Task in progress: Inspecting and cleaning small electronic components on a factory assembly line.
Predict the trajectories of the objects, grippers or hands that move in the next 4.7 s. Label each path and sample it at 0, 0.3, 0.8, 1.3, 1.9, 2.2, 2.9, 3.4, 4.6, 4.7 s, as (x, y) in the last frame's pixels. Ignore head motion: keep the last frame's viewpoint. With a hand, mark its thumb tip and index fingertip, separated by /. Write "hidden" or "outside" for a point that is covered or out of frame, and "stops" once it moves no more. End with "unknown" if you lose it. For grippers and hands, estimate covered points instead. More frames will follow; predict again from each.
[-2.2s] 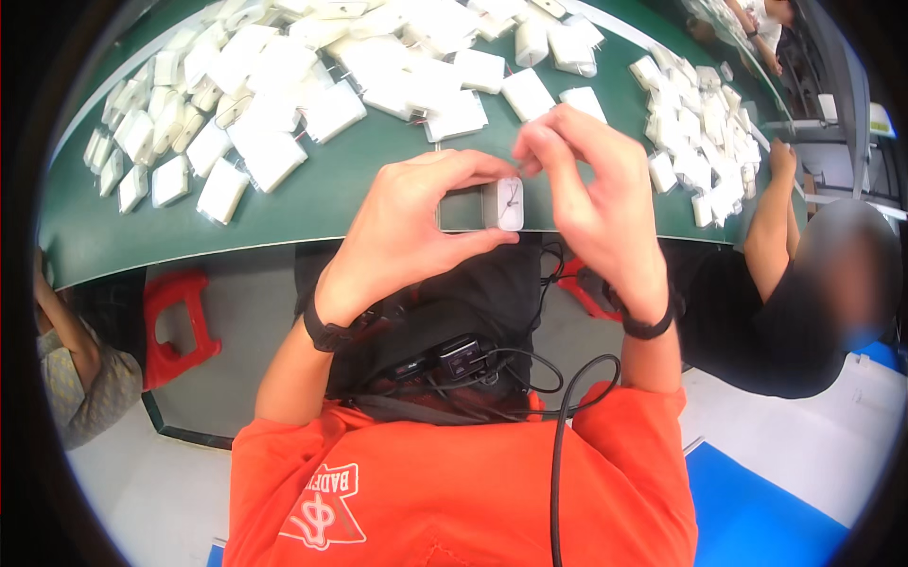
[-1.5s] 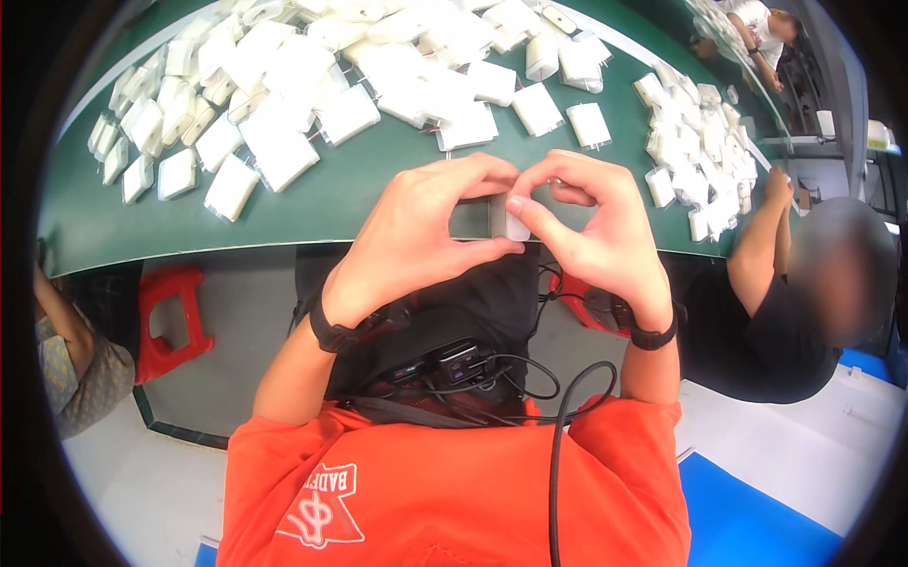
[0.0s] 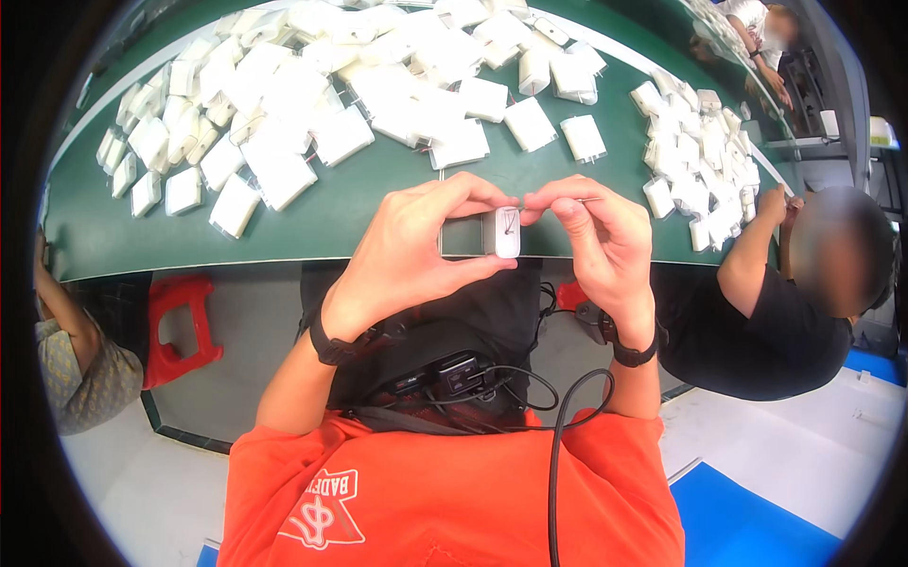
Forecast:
white wrapped charger: (502, 232) (501, 232) (502, 232) (503, 233) (494, 216) (589, 43) (670, 33) stops
left hand: (505, 264)/(499, 202) (507, 264)/(501, 201) (505, 262)/(501, 201) (504, 259)/(499, 198) (492, 250)/(490, 181) (496, 242)/(467, 130) (494, 236)/(487, 196) unknown
right hand: (556, 198)/(534, 199) (548, 202)/(536, 202) (536, 207)/(530, 206) (514, 193)/(509, 193) (492, 211)/(474, 203) (583, 25)/(591, 64) (625, 24)/(638, 36) outside (572, 180)/(572, 186) (572, 180)/(571, 187)

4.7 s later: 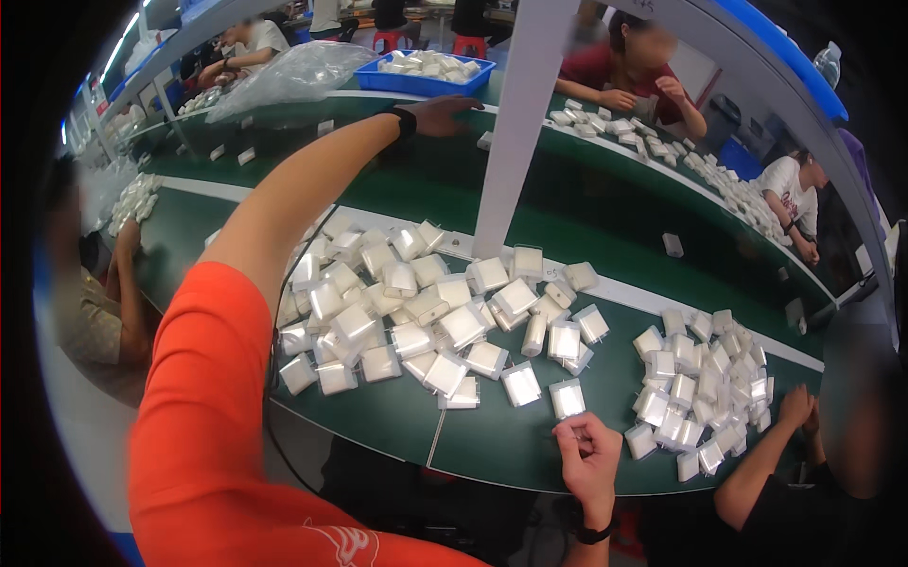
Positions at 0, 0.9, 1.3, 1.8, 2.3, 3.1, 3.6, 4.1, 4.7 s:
white wrapped charger: hidden (346, 145) (346, 145) (353, 150) (340, 277) hidden hidden hidden hidden
left hand: (468, 130)/(476, 109) (453, 252)/(465, 221) (426, 232)/(441, 206) (341, 171)/(343, 164) (376, 277)/(380, 261) (327, 518)/(319, 493) (341, 526)/(321, 498) (336, 498)/(327, 491) (351, 482)/(328, 478)
right hand: (560, 423)/(560, 428) (554, 416)/(558, 420) outside unknown

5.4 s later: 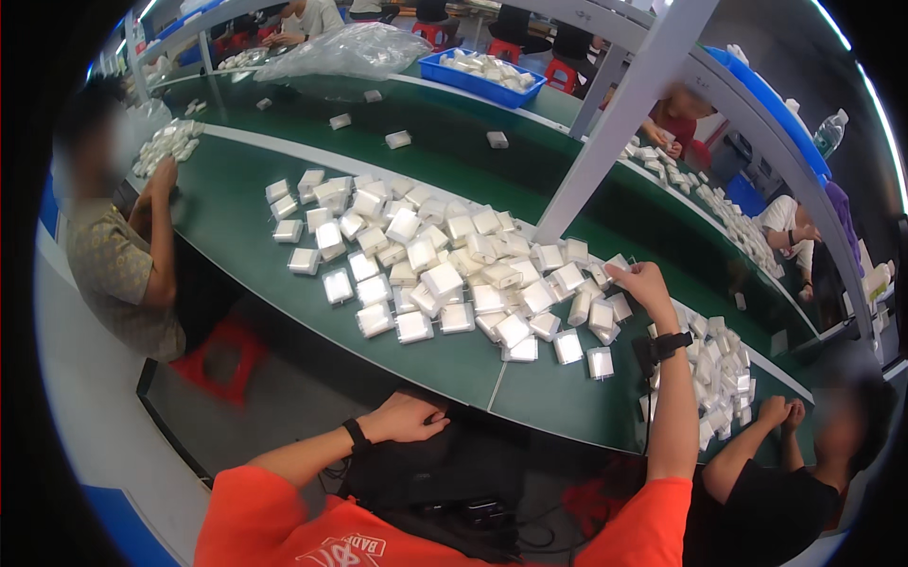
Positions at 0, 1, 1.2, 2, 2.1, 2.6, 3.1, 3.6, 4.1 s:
white wrapped charger: (617, 266) (589, 368) (588, 368) (572, 380) (570, 384) (559, 397) (555, 387) (558, 384) (563, 383)
white wrapped charger: (339, 122) (339, 122) (339, 122) (339, 122) (339, 122) (398, 131) (459, 160) (425, 152) hidden
white wrapped charger: (397, 139) (397, 139) (397, 139) (397, 139) (397, 139) (397, 139) (483, 161) (434, 167) hidden
right hand: (609, 269)/(628, 281) (583, 358)/(595, 369) (584, 361)/(595, 369) (562, 375)/(577, 385) (559, 379)/(577, 388) (551, 396)/(571, 397) (541, 389)/(565, 393) (547, 382)/(571, 388) (553, 382)/(574, 384)

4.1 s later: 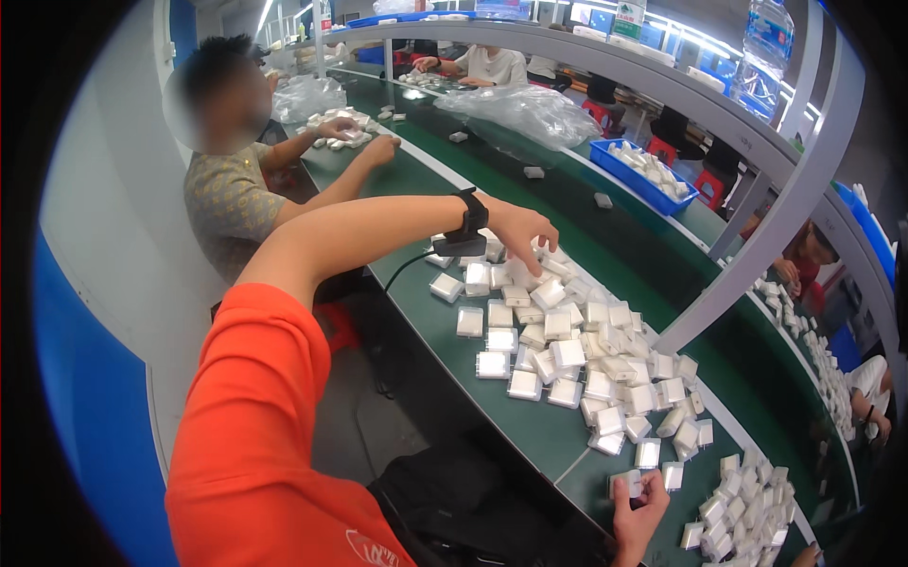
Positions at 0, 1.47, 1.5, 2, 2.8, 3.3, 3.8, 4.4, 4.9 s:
white wrapped charger: hidden (730, 327) (730, 330) (738, 340) (698, 394) hidden hidden hidden hidden
white wrapped charger: hidden (575, 189) (575, 189) (575, 189) (575, 189) (575, 189) (575, 189) (583, 223) (600, 301)
left hand: (536, 276)/(543, 251) (545, 218)/(545, 214) (543, 220)/(543, 216) (570, 250)/(570, 245) (564, 290)/(569, 283) (532, 409)/(549, 406) (632, 170)/(623, 166) (591, 229)/(591, 225) (596, 310)/(606, 296)
right hand: (618, 481)/(635, 490) (718, 340)/(741, 337) (718, 339)/(742, 338) (729, 339)/(744, 340) (697, 412)/(707, 408) (650, 488)/(673, 473) (628, 504)/(634, 508) (620, 511)/(628, 516) (629, 503)/(634, 508)

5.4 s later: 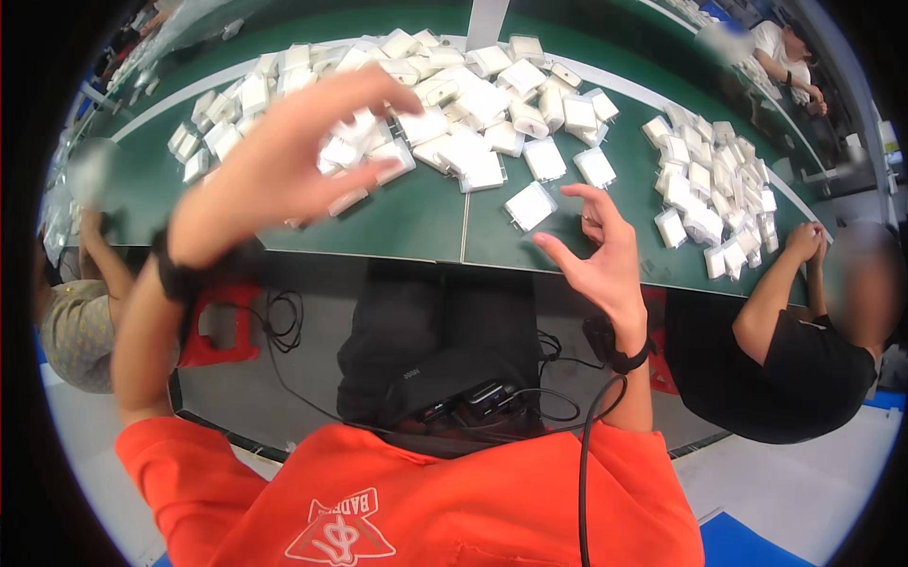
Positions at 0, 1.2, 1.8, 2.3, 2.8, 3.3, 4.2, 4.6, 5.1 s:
white wrapped charger: (531, 206) (493, 236) (499, 238) (502, 238) (502, 237) (493, 232) (497, 247) stops
thin metal pick: hidden hidden (560, 232) (564, 234) (569, 240) (541, 253) (540, 225) stops
left hand: (378, 162)/(410, 116) (495, 261)/(491, 214) (494, 260)/(493, 215) (495, 261)/(494, 214) (498, 262)/(495, 215) (494, 253)/(494, 207) (491, 272)/(507, 224) (497, 274)/(503, 223) (499, 273)/(496, 224)
right hand: (540, 237)/(566, 197) (513, 242)/(518, 220) (516, 235)/(523, 223) (521, 238)/(525, 228) (527, 240)/(531, 224) (500, 250)/(507, 238) (509, 233)/(516, 223) (506, 235)/(506, 231) (507, 232)/(514, 231)

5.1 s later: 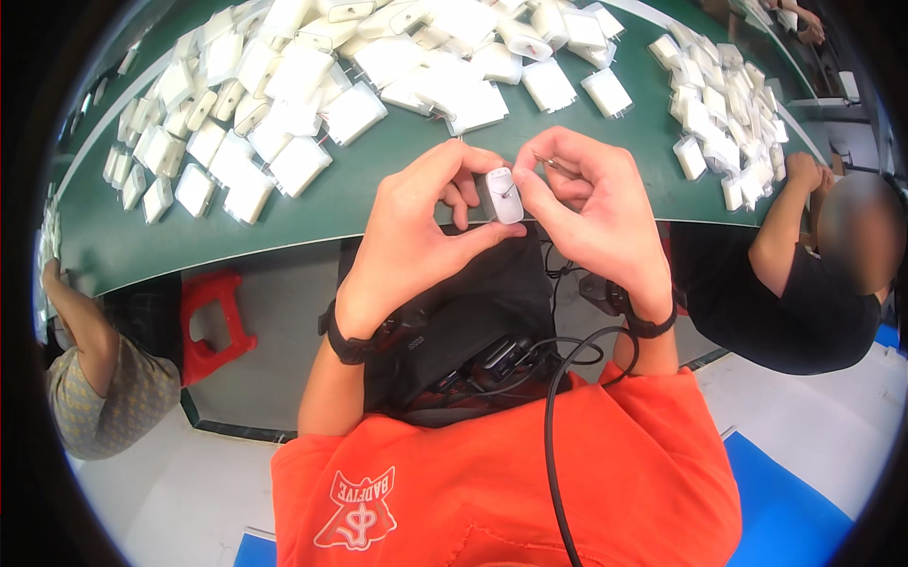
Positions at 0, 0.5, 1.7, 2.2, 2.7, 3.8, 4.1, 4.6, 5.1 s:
right hand: (515, 179)/(523, 176) (525, 177)/(528, 172) (581, 150)/(543, 152) (577, 150)/(542, 150) (578, 153)/(543, 149) (557, 158)/(539, 153) (560, 158)/(542, 154) (556, 156)/(539, 154) (546, 150)/(537, 156)

